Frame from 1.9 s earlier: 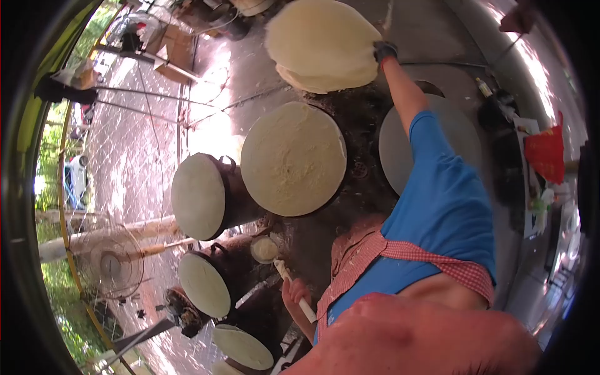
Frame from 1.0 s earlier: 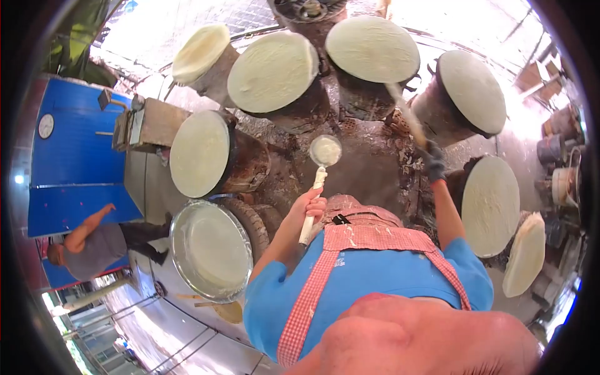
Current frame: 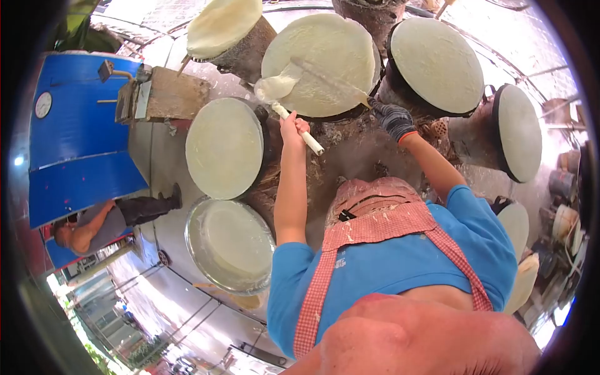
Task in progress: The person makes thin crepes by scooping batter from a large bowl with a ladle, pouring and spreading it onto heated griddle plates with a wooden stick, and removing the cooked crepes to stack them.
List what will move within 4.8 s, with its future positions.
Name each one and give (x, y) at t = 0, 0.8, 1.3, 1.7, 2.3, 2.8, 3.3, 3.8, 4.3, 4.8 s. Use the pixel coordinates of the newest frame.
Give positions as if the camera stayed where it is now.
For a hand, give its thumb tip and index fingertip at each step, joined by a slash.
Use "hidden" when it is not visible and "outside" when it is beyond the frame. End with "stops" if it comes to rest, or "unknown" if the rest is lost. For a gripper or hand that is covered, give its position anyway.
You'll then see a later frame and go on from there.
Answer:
metal ladle with white handle: (281, 110) (264, 146) (272, 236) (242, 286) (248, 265) (143, 347) (204, 303) (419, 339) (458, 330) (475, 350)
flat wooden spreading stick: (333, 82) (286, 119) (293, 167) (251, 230) (262, 262) (150, 296) (274, 292) (404, 338) (423, 359) (438, 348)
left hand: (294, 113)/(288, 115) (269, 151)/(268, 164) (277, 249)/(280, 237) (258, 294)/(252, 289) (251, 265)/(252, 270) (154, 348)/(150, 345) (213, 307)/(217, 314) (411, 337)/(407, 338) (450, 327)/(462, 327) (463, 343)/(476, 348)
right hand: (370, 117)/(367, 105) (337, 154)/(334, 145) (350, 187)/(347, 179) (276, 218)/(275, 208) (280, 268)/(285, 260) (196, 302)/(190, 292) (312, 315)/(319, 308) (372, 359)/(373, 359) (398, 361)/(402, 360) (423, 346)/(424, 346)

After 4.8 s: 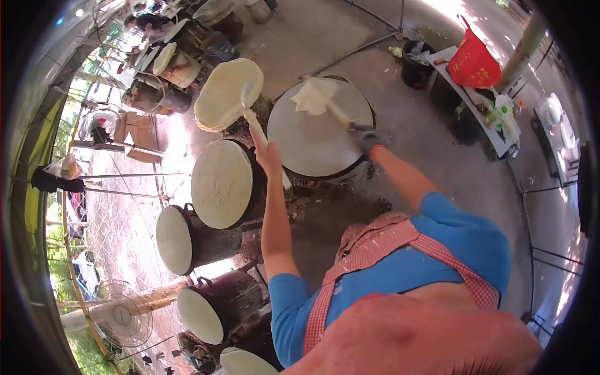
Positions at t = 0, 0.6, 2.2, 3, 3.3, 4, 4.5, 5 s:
metal ladle with white handle: (252, 120) (282, 209) (305, 249) (314, 265) (318, 265) (306, 274) (312, 289) (319, 273)
flat wooden spreading stick: (333, 106) (350, 100) (301, 116) (290, 124) (331, 138) (366, 151) (345, 171) (353, 163)
left hand: (270, 143)/(249, 128) (294, 223)/(276, 209) (325, 252)/(318, 253) (326, 265)/(329, 274) (329, 264)/(333, 274) (316, 278)/(314, 284) (321, 300)/(321, 305) (327, 287)/(329, 282)
right hand: (351, 128)/(353, 121) (371, 122)/(370, 119) (347, 109)/(340, 107) (338, 105)/(335, 108) (358, 105)/(354, 109) (408, 185)/(401, 179) (370, 194)/(369, 185) (384, 174)/(382, 169)

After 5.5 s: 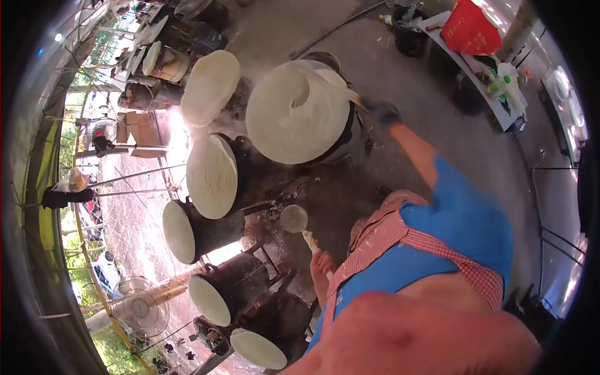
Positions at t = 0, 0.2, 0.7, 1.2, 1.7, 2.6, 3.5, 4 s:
metal ladle with white handle: (308, 239) (306, 238) (293, 255) (280, 237) (288, 163) (269, 257) (264, 279) (269, 287)
flat wooden spreading stick: (333, 84) (304, 62) (320, 122) (315, 113) (342, 121) (229, 184) (224, 184) (249, 213)
left hand: (318, 251)/(317, 240) (319, 254)/(317, 243) (301, 260)/(301, 269) (285, 244)/(284, 238) (300, 162)/(295, 163) (272, 260)/(270, 255) (267, 285)/(266, 279) (275, 292)/(271, 285)
right hand: (363, 110)/(362, 102) (329, 81)/(333, 79) (353, 134)/(353, 127) (344, 115)/(344, 109) (373, 139)/(373, 134) (270, 175)/(259, 167) (259, 178)/(251, 166) (232, 172)/(229, 172)

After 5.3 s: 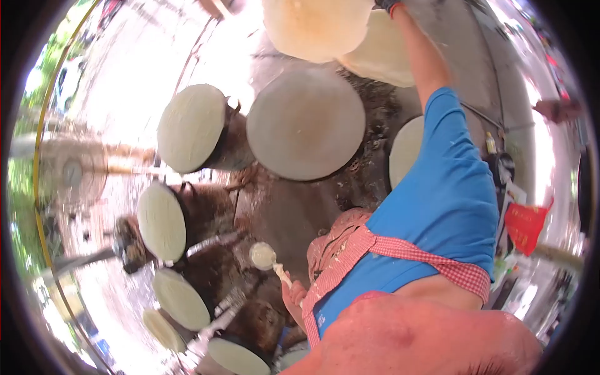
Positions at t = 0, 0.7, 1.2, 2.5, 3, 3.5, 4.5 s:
metal ladle with white handle: (279, 271) (278, 253) (264, 300) (266, 325) (277, 347) (264, 350) outside
flat wooden spreading stick: hidden hidden (273, 102) (220, 309) (184, 347) (199, 354) (227, 366)
thin round crepe: (317, 23) (381, 45) (372, 51) stops
thin round crepe: (181, 299) (181, 299) (181, 299) (180, 302) (175, 324) (159, 344) (163, 329)
left hand: (281, 282)/(286, 272) (279, 264)/(284, 255) (269, 306)/(268, 300) (273, 327)/(269, 322) (283, 347)/(278, 345) (268, 348)/(264, 346) outside
right hand: outside (385, 80)/(390, 77) (298, 110)/(299, 113) (189, 290)/(189, 293) (158, 327)/(156, 328) (127, 332)/(127, 332) (223, 362)/(221, 361)

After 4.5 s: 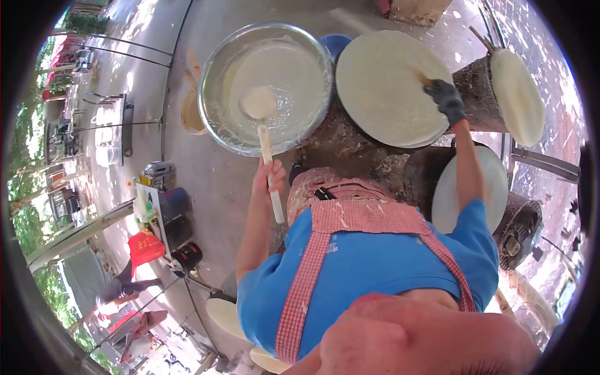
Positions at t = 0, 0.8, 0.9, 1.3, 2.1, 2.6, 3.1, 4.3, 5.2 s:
metal ladle with white handle: (265, 142) (252, 115) (235, 105) (62, 123) (351, 203) (484, 229) (505, 199) (428, 174) (390, 192)
flat wooden spreading stick: (417, 75) (280, 122) (277, 118) (169, 32) (366, 223) (459, 286) (478, 234) (485, 229) (472, 202)
left hand: (269, 159)/(275, 149) (253, 119)/(251, 126) (236, 109)/(233, 120) (76, 133)/(78, 126) (345, 195)/(350, 208) (470, 238)/(476, 226) (489, 200)/(507, 196) (401, 179)/(421, 169) (369, 211)/(382, 191)
right hand: (426, 89)/(430, 85) (300, 142)/(312, 141) (297, 145)/(310, 142) (255, 105)/(273, 78) (350, 261)/(353, 261) (423, 301)/(434, 301) (452, 255)/(454, 256) (462, 241)/(462, 238) (464, 243)/(464, 238)

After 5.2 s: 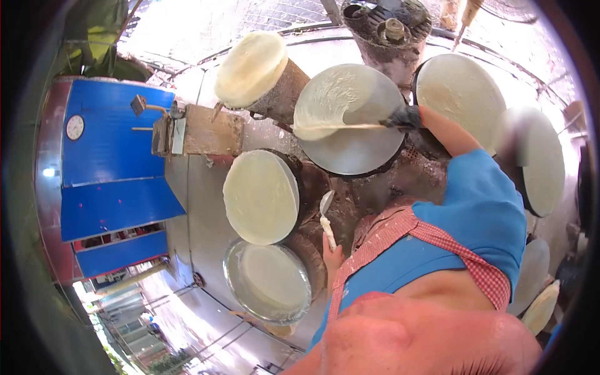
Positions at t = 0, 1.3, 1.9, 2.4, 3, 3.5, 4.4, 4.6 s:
metal ladle with white handle: (326, 225) (328, 266) (317, 275) (309, 294) (334, 262) (336, 262) (312, 239) (311, 204)
flat wooden spreading stick: (339, 127) (341, 145) (346, 188) (364, 182) (382, 155) (385, 121) (369, 139) (378, 139)
left hand: (339, 247)/(325, 233) (342, 282)/(328, 272) (325, 293)/(314, 279) (319, 308)/(318, 310) (338, 278)/(334, 286) (343, 276)/(341, 281) (312, 248)/(311, 257) (313, 210)/(310, 225)
right hand: (390, 123)/(386, 122) (390, 109)/(386, 108) (381, 213)/(380, 204) (385, 204)/(388, 197) (404, 181)/(404, 175) (394, 130)/(396, 125) (405, 156)/(409, 148) (416, 158)/(417, 151)

